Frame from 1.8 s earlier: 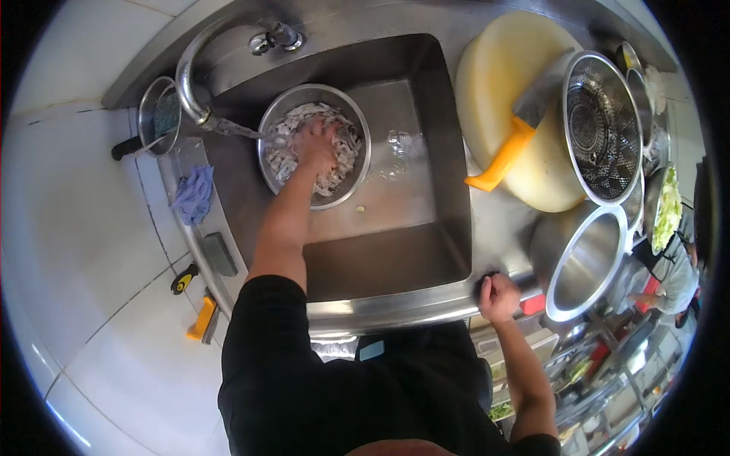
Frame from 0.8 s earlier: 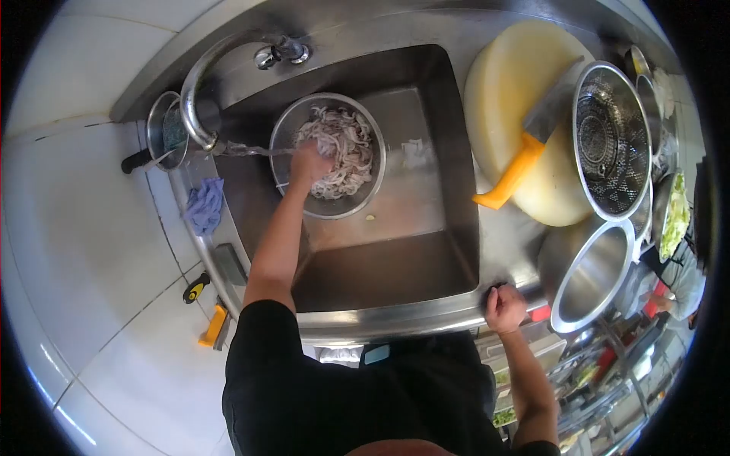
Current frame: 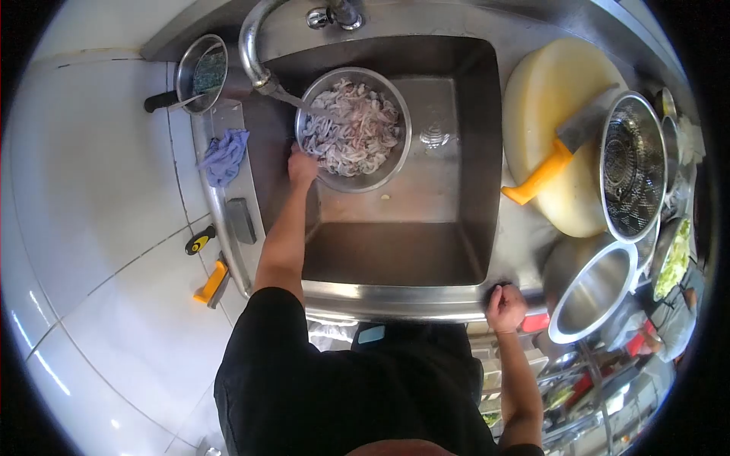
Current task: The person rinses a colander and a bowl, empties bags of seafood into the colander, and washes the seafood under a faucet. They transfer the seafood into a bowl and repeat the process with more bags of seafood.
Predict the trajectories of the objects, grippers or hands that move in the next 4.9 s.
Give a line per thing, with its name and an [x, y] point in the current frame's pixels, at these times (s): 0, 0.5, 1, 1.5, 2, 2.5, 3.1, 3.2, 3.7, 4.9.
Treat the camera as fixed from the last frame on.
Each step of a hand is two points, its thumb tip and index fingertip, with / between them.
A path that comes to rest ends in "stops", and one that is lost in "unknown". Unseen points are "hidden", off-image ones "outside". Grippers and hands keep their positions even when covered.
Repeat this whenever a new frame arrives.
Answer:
steel colander of seafood: [354, 129] [355, 128] [355, 128] [355, 128] [355, 128] [353, 129] [353, 129] [353, 129] [353, 129] [345, 145]
chrome faucet handle: [318, 17] [318, 17] [318, 17] [318, 17] [318, 17] [318, 17] [318, 17] [318, 17] [316, 20] [303, 24]
left hand: [308, 153]/[300, 146] [354, 152]/[340, 123] [361, 137]/[352, 112] [370, 118]/[357, 98] [319, 159]/[312, 159] [328, 155]/[325, 146] [347, 100]/[351, 116] [350, 122]/[343, 133] [323, 14]/[326, 14] [304, 170]/[297, 159]
right hand: [501, 287]/[502, 298] [499, 289]/[502, 300] [500, 288]/[502, 299] [498, 288]/[501, 299] [499, 287]/[501, 297] [500, 288]/[501, 299] [501, 288]/[502, 299] [501, 288]/[503, 299] [502, 288]/[503, 299] [405, 148]/[405, 140]

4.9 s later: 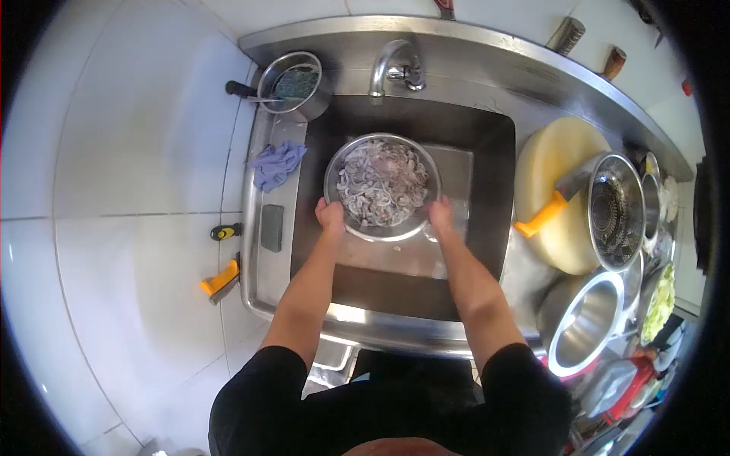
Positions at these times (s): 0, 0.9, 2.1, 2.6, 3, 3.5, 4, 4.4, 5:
steel colander of seafood: [382, 187] [393, 305] [444, 318] [439, 317] stops
left hand: [337, 202]/[334, 192] [328, 320]/[314, 303] [376, 315]/[371, 301] [374, 321]/[371, 302] [374, 313]/[373, 293] [373, 305]/[373, 289] stops
right hand: [430, 202]/[430, 196] [484, 271]/[472, 278] [503, 330]/[506, 322] [500, 325]/[502, 318] [496, 329]/[498, 324] [496, 344]/[499, 336] [496, 336]/[500, 328] stops

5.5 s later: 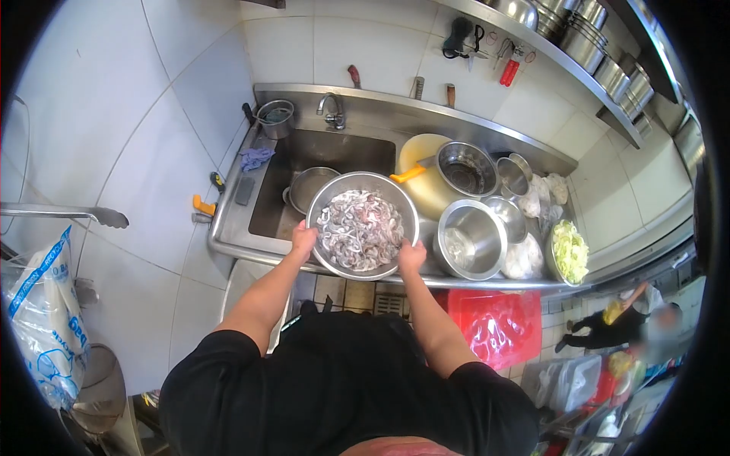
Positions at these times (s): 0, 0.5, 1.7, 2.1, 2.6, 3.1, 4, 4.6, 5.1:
steel colander of seafood: [363, 226] [362, 226] [361, 224] [365, 225] [366, 226] [365, 224] [340, 170] [350, 174] [358, 180]
left hand: [317, 234]/[317, 222] [318, 234]/[318, 222] [316, 232]/[315, 219] [318, 234]/[316, 220] [317, 233]/[315, 219] [317, 235]/[314, 222] [278, 164]/[282, 172] [294, 159]/[300, 167] [299, 168]/[306, 175]
right hand: [406, 240]/[408, 241] [406, 239]/[409, 242] [404, 238]/[407, 236] [407, 238]/[410, 235] [410, 239]/[411, 236] [410, 235]/[409, 232] [399, 172]/[388, 185] [399, 195]/[397, 189] [405, 204]/[406, 197]

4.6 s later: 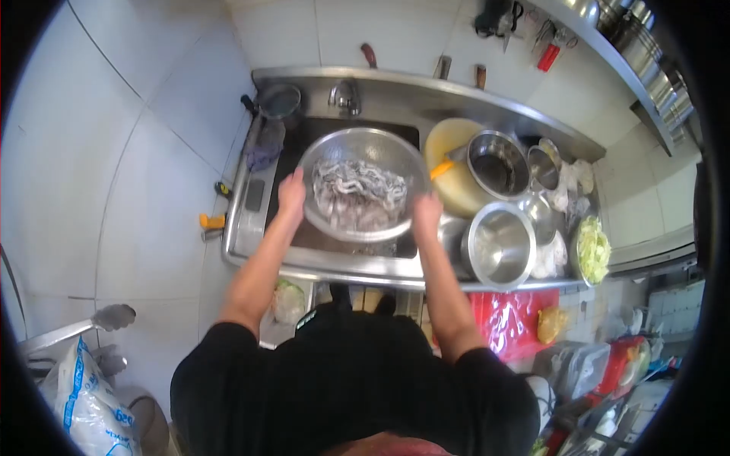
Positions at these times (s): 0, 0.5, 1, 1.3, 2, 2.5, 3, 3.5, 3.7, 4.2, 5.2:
steel colander of seafood: [363, 186] [373, 193] [373, 195] [372, 204] [398, 224] [396, 234] [393, 231] [389, 226] [386, 226] [384, 226] [378, 224]
left hand: [298, 172]/[307, 179] [304, 184]/[314, 188] [316, 184]/[320, 187] [318, 196]/[319, 195] [332, 218]/[333, 208] [344, 219]/[345, 209] [337, 219]/[339, 211] [332, 232]/[332, 224] [332, 229]/[331, 222] [332, 226]/[335, 218] [329, 237]/[328, 229]
right hand: [419, 208]/[417, 200] [426, 220]/[427, 210] [427, 211]/[426, 210] [428, 218]/[426, 210] [435, 254]/[439, 241] [431, 272]/[434, 268] [431, 268]/[434, 257] [434, 250]/[434, 241] [431, 248]/[431, 241] [427, 254]/[429, 243] [428, 243]/[427, 234]

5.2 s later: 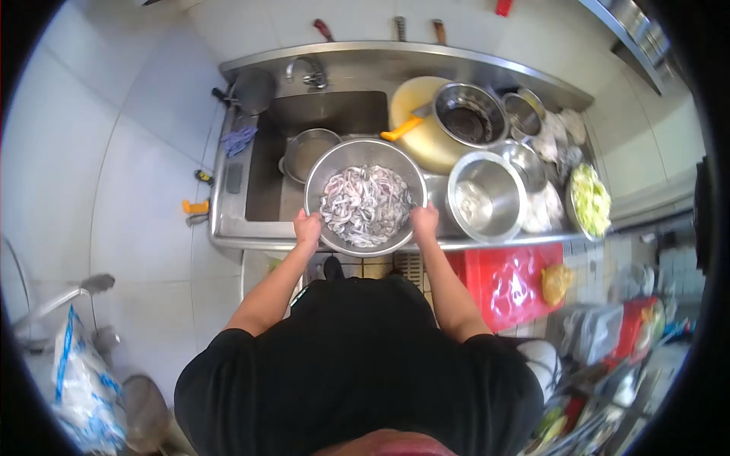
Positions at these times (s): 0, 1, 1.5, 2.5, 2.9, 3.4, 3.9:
steel colander of seafood: [365, 197] [385, 174] [391, 139] [393, 158] [394, 169] [382, 150] [383, 171]
left hand: [319, 215]/[318, 208] [330, 204]/[324, 186] [337, 169]/[336, 160] [336, 183]/[335, 181] [337, 178]/[334, 173] [332, 189]/[331, 186] [328, 187]/[326, 175]
right hand: [416, 211]/[416, 203] [443, 181]/[441, 173] [445, 149]/[444, 150] [450, 172]/[448, 165] [446, 161]/[444, 162] [439, 164]/[433, 156] [441, 172]/[437, 167]

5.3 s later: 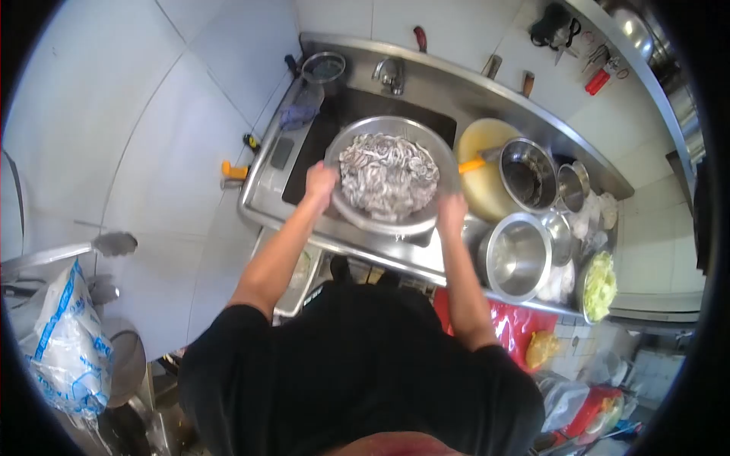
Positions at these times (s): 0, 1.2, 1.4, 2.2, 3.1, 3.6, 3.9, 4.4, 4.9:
steel colander of seafood: [390, 176] [394, 171] [392, 193] [389, 165] [394, 113] [375, 201] [380, 213] [383, 214] [406, 219]
left hand: [335, 187]/[337, 173] [334, 199]/[336, 183] [338, 196]/[341, 180] [329, 188]/[329, 178] [313, 124]/[313, 108] [324, 207]/[324, 192] [329, 219]/[331, 207] [335, 213]/[333, 203] [348, 198]/[355, 185]
right hand: [444, 195]/[442, 193] [449, 195]/[447, 189] [447, 212]/[450, 200] [441, 213]/[441, 210] [472, 145]/[478, 126] [429, 219]/[432, 209] [424, 242]/[426, 232] [425, 245]/[430, 234] [440, 264]/[438, 259]

